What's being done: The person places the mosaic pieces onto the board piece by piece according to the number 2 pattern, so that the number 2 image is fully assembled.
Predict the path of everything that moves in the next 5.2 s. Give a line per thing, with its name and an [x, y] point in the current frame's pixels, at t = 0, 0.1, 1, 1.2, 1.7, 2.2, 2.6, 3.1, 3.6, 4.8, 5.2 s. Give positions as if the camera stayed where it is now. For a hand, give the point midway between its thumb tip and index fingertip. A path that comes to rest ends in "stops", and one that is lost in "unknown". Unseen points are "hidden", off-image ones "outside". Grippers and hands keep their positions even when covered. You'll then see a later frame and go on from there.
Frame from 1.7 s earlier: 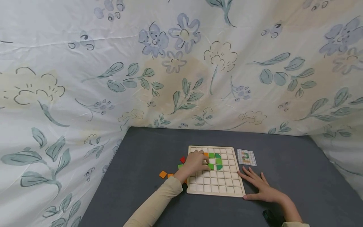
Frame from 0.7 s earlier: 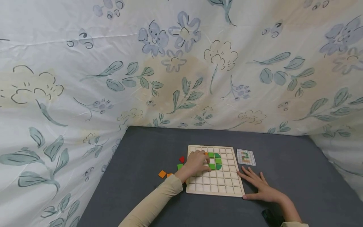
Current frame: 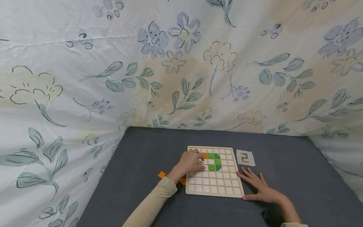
left hand: [206, 166] [204, 165] [191, 162] [188, 162] [184, 161] [185, 161] [185, 161] [184, 160] [182, 159] [185, 158] [190, 159]

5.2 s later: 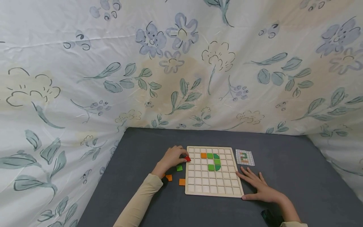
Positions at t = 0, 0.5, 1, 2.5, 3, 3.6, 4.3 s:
red quarter-circle mosaic tile: [187, 159] [194, 161] [198, 163] [205, 168] stops
left hand: [189, 159] [196, 162] [200, 164] [207, 169] [209, 171] [207, 170] [205, 168]

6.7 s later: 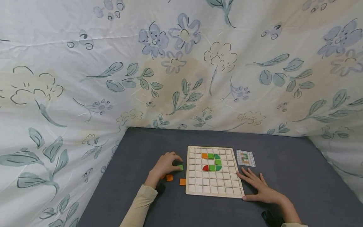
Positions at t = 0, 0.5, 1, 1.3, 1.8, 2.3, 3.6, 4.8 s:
green square mosaic tile: [180, 167] [180, 167] [180, 168] [180, 168] [182, 167] [189, 168] [204, 174] [206, 174]
left hand: [183, 167] [180, 169] [179, 170] [179, 170] [181, 169] [189, 170] [204, 176] [205, 176]

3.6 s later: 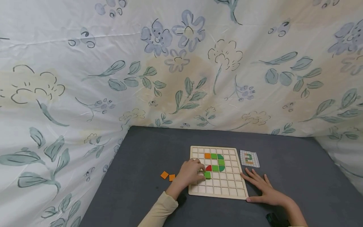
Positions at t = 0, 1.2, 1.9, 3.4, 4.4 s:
left hand: [207, 177] [209, 176] [203, 175] [179, 172] [169, 175]

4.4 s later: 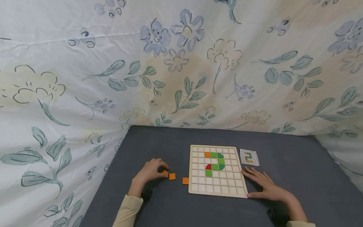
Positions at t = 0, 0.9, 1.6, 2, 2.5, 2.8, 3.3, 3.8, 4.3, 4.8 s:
orange square mosaic tile: [165, 173] [164, 174] [166, 173] [166, 173] [167, 172] [167, 172] [168, 170] [176, 170] [188, 173] [196, 174]
left hand: [169, 174] [166, 176] [167, 175] [167, 175] [168, 175] [168, 175] [169, 173] [177, 172] [190, 175] [198, 176]

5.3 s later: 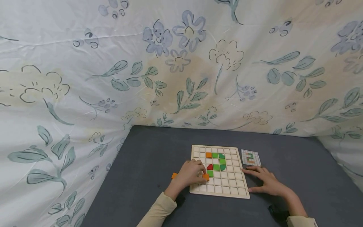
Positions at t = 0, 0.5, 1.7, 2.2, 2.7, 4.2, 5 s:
orange square mosaic tile: [174, 176] [174, 176] [174, 176] hidden hidden [176, 176] [191, 175]
left hand: [208, 179] [212, 182] [209, 179] [197, 176] [186, 178] [177, 178] [193, 177]

